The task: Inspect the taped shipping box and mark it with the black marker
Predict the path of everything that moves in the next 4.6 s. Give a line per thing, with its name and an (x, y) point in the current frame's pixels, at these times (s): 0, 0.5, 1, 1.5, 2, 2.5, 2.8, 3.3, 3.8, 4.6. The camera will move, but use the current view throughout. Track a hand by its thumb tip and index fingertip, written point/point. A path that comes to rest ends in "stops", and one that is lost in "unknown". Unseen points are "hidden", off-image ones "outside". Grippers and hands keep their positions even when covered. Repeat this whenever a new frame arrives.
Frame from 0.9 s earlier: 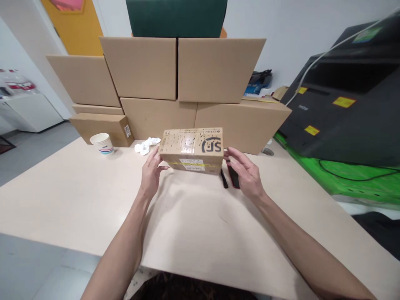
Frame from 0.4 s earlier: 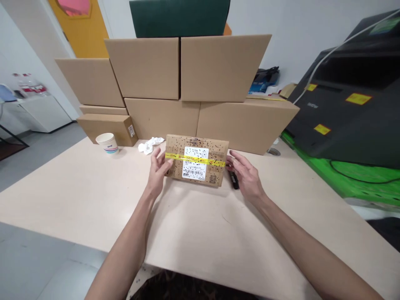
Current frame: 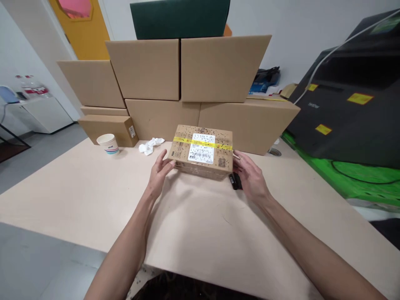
speckled cardboard box with yellow tape: (201, 152) (202, 157) (201, 160) (202, 156) (207, 159) (201, 154) (199, 161) (201, 156) (202, 161) (211, 154)
left hand: (175, 161)/(168, 149) (171, 161)/(166, 144) (182, 165)/(178, 155) (171, 156)/(175, 161) (172, 157)/(176, 155) (168, 157)/(168, 147) (170, 157)/(171, 147) (176, 164)/(169, 143) (179, 170)/(169, 146) (185, 179)/(181, 153)
right hand: (239, 158)/(231, 151) (245, 156)/(235, 150) (235, 158)/(227, 156) (252, 160)/(242, 147) (247, 152)/(231, 152) (249, 156)/(235, 149) (233, 172)/(234, 150) (229, 146)/(224, 143) (232, 150)/(228, 151) (243, 143)/(236, 141)

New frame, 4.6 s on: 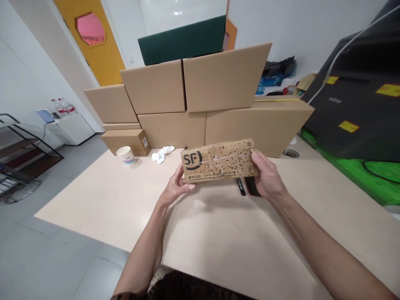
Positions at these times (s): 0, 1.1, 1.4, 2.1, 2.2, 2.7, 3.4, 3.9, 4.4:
speckled cardboard box with yellow tape: (219, 162) (204, 166) (207, 162) (203, 167) (201, 168) (200, 178) (204, 179) stops
black marker: (241, 187) (241, 187) (241, 187) (239, 183) (239, 183) (238, 180) (260, 163) (222, 175) (213, 182)
left hand: (195, 187)/(191, 161) (179, 167)/(183, 162) (174, 165)/(177, 158) (172, 167)/(173, 165) (170, 165)/(170, 165) (179, 166)/(173, 158) (190, 172)/(178, 157) (191, 172)/(180, 158) (192, 172)/(181, 158)
right hand: (250, 151)/(244, 148) (238, 159)/(232, 157) (228, 167)/(230, 155) (233, 160)/(223, 160) (232, 161)/(223, 160) (238, 178)/(233, 176) (256, 160)/(261, 163) (230, 163)/(228, 171) (211, 179)/(211, 180)

